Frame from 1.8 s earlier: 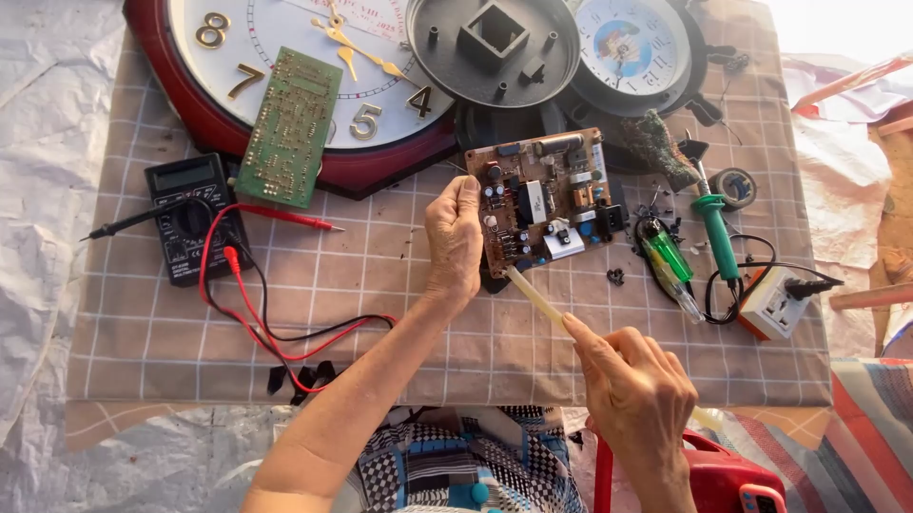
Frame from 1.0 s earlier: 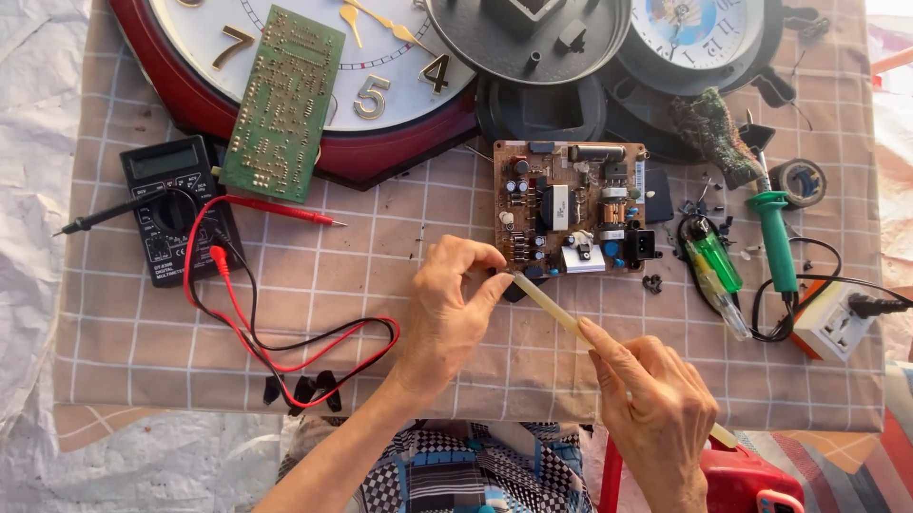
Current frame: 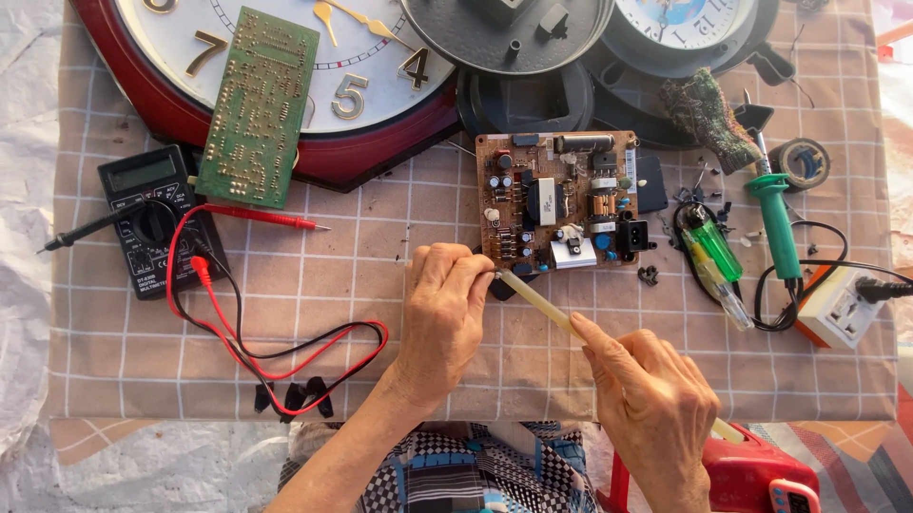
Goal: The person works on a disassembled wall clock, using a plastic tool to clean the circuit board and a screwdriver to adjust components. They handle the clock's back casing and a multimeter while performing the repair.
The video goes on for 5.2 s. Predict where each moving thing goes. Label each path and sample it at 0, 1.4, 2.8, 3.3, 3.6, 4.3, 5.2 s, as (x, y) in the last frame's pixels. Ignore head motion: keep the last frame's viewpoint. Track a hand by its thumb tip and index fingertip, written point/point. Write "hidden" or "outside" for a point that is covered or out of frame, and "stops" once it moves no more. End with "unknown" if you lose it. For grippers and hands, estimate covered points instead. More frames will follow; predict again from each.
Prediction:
pale yellow glue stick: (621, 356) (636, 366) (712, 401) (690, 395) (683, 391) (682, 378) (628, 376)
left hand: (490, 269)/(491, 264) (483, 265)/(482, 272) (491, 273)/(498, 278) (512, 288)/(494, 284) (474, 259)/(491, 277) (477, 244)/(477, 236) (499, 228)/(486, 246)
right hand: (591, 346)/(585, 312) (618, 357)/(616, 318) (696, 385)/(706, 356) (674, 382)/(679, 350) (667, 382)/(675, 347) (677, 378)/(683, 346) (617, 376)/(610, 362)

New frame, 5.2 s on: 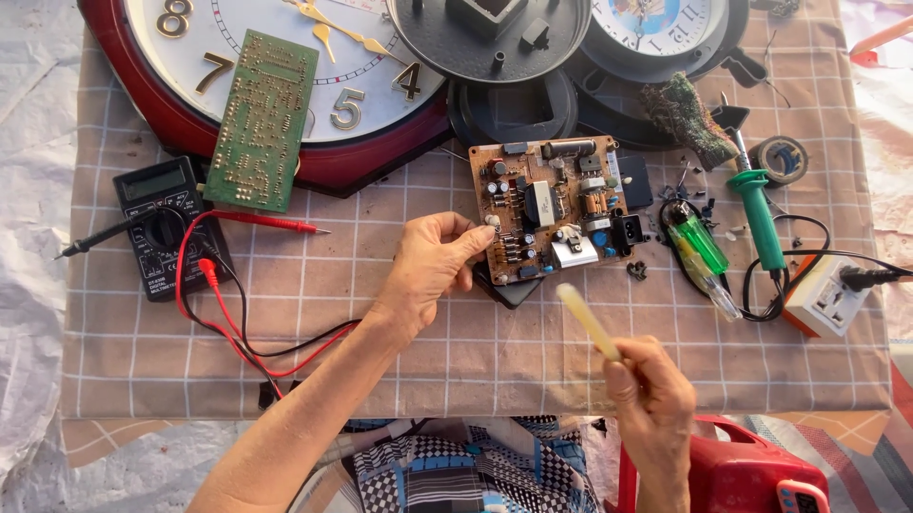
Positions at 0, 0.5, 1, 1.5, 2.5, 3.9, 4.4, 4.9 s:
pale yellow glue stick: (622, 365) (538, 347) (536, 348) (536, 348) (531, 333) hidden (845, 370) (733, 300)
left hand: (493, 226)/(481, 243) (491, 229)/(479, 248) (499, 230)/(485, 231) (503, 222)/(490, 228) (502, 227)/(485, 230) (479, 222)/(466, 188) (409, 247)/(403, 215) (455, 244)/(440, 204)
right hand: (611, 365)/(604, 353) (521, 349)/(529, 347) (516, 351)/(526, 348) (520, 349)/(527, 349) (516, 328)/(525, 332) unknown

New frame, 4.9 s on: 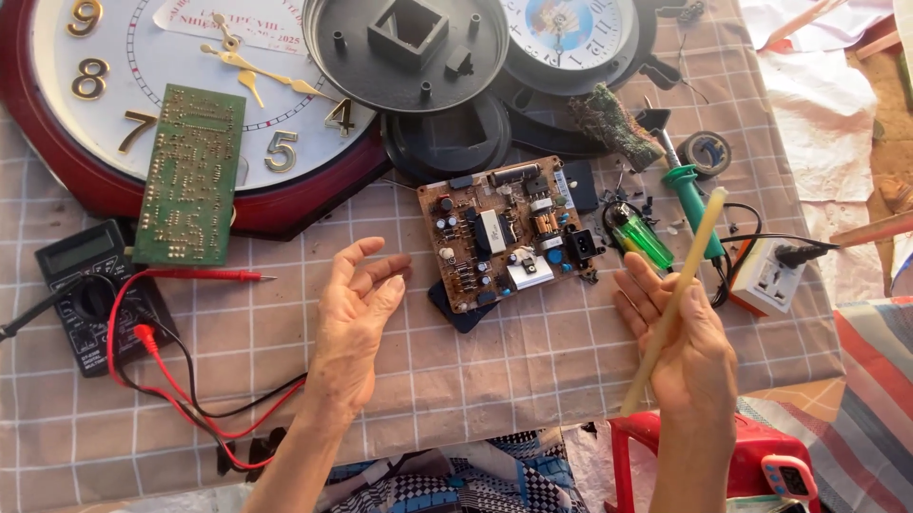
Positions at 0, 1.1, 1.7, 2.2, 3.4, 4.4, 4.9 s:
brown circuit board: (502, 234) (487, 262) (466, 296) (479, 309) (265, 248) (269, 206) (442, 249)
pale yellow glue stick: (673, 302) (657, 317) (640, 349) (672, 350) (526, 343) (742, 435) (611, 314)
left hand: (399, 282)/(380, 243) (412, 280)/(403, 235) (390, 337)/(367, 274) (388, 333)/(378, 276) (148, 340)/(118, 260) (209, 283)/(153, 226) (349, 297)/(333, 223)
right hand: (694, 288)/(667, 292) (671, 299)/(645, 310) (653, 331)/(626, 339) (684, 339)/(654, 347) (529, 324)/(513, 333) (795, 398)/(755, 415) (597, 285)/(560, 273)

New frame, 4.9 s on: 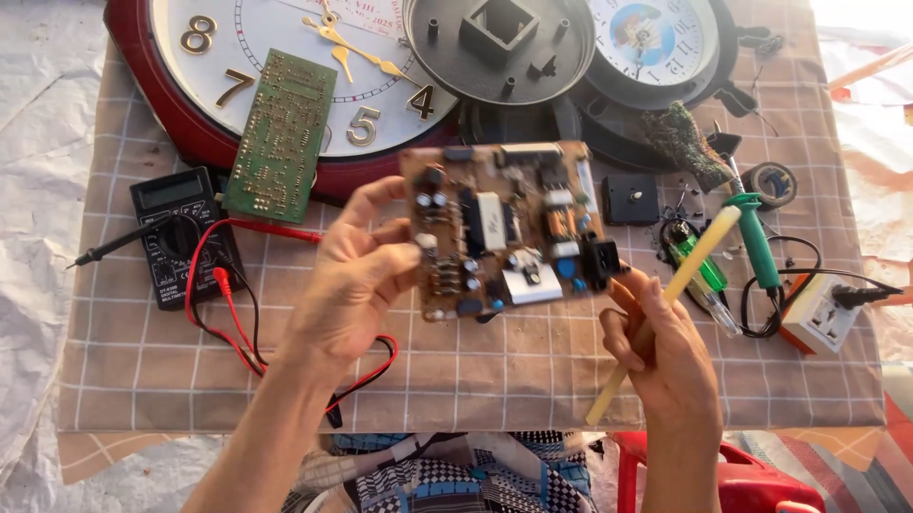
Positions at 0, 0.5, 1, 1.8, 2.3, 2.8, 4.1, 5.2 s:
brown circuit board: (506, 228) (567, 251) (576, 266) (693, 300) (690, 307) (702, 301) (610, 314) (599, 316)
pale yellow glue stick: (662, 315) (672, 351) (666, 353) (745, 389) (741, 391) (743, 389) (693, 396) (673, 422)
black square clock movement: (485, 302) (485, 302) (485, 302) (491, 283) (424, 223) (413, 227) stops
large round black clock back casing: (499, 31) (499, 31) (499, 31) (499, 31) (499, 31) (507, 25) (519, 311) (519, 306)
left hand: (420, 256)/(412, 186) (488, 249)/(515, 196) (495, 254)/(524, 202) (512, 319)/(507, 217) (447, 232)/(433, 154) (441, 74)/(397, 31) (432, 336)/(419, 289) (425, 326)/(419, 292)
right hand: (652, 284)/(613, 270) (650, 315)/(635, 299) (663, 317)/(646, 311) (759, 360)/(753, 355) (760, 362)/(752, 362) (764, 362)/(759, 360) (692, 363)/(688, 371) (670, 382)/(661, 387)

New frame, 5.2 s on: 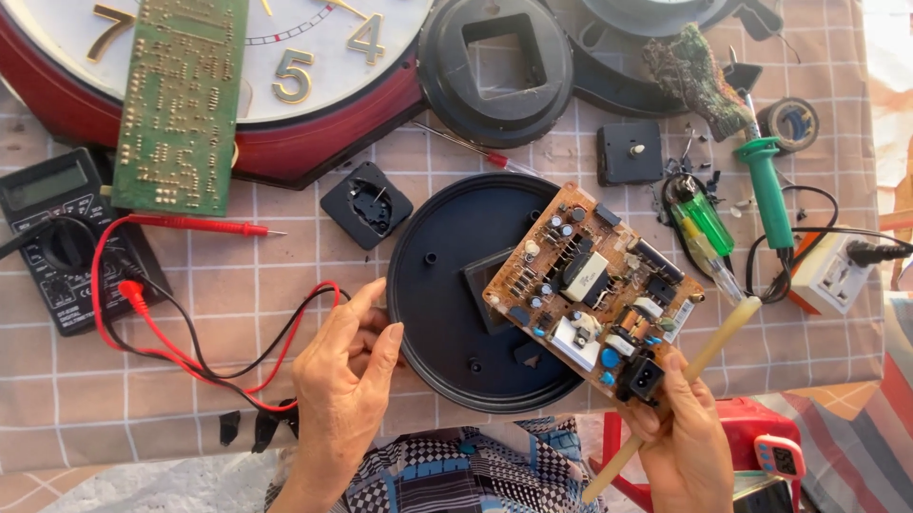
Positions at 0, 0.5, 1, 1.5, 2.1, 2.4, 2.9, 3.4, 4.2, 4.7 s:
pale yellow glue stick: (671, 399) (676, 407) (702, 415) (709, 400) (688, 388) (682, 388) (748, 375) (756, 288) (772, 280) (724, 264)
left hand: (393, 327)/(383, 285) (396, 327)/(383, 286) (345, 353)/(320, 310) (326, 328)/(318, 298) (362, 309)/(356, 285) (365, 308)/(363, 286) (364, 307)/(367, 291) stops
right hand: (668, 356)/(659, 362) (666, 372)/(641, 353) (694, 375)/(654, 355) (702, 360)/(665, 340) (671, 353)/(647, 337) (661, 353)/(645, 342) (722, 342)/(708, 321) (701, 256)/(745, 236) (731, 241)/(760, 231) (694, 228)/(700, 219)

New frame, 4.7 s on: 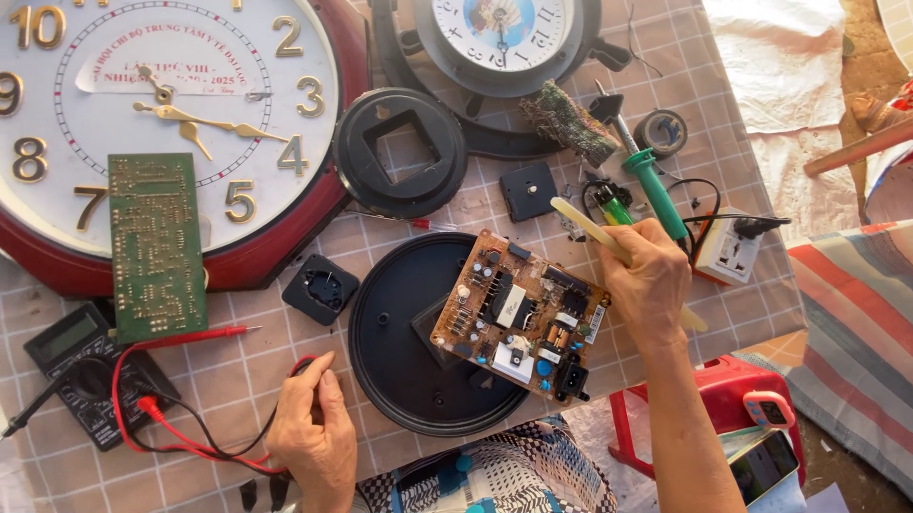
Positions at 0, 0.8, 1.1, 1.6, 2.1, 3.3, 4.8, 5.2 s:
pale yellow glue stick: (629, 264) (658, 270) (615, 329) (565, 373) (605, 281) (589, 309) stops
left hand: (322, 372)/(328, 356) (313, 382)/(316, 367) (461, 381)/(460, 360) (535, 392)/(533, 387) (465, 374)/(471, 382) (458, 384)/(467, 374) (357, 407)/(353, 400) (354, 407)/(354, 398)
right hand: (597, 239)/(601, 230) (620, 268)/(616, 267) (595, 342)/(589, 340) (548, 367)/(528, 365) (592, 259)/(605, 245) (532, 311)/(532, 319) (508, 223)/(504, 225) (664, 275)/(668, 268)

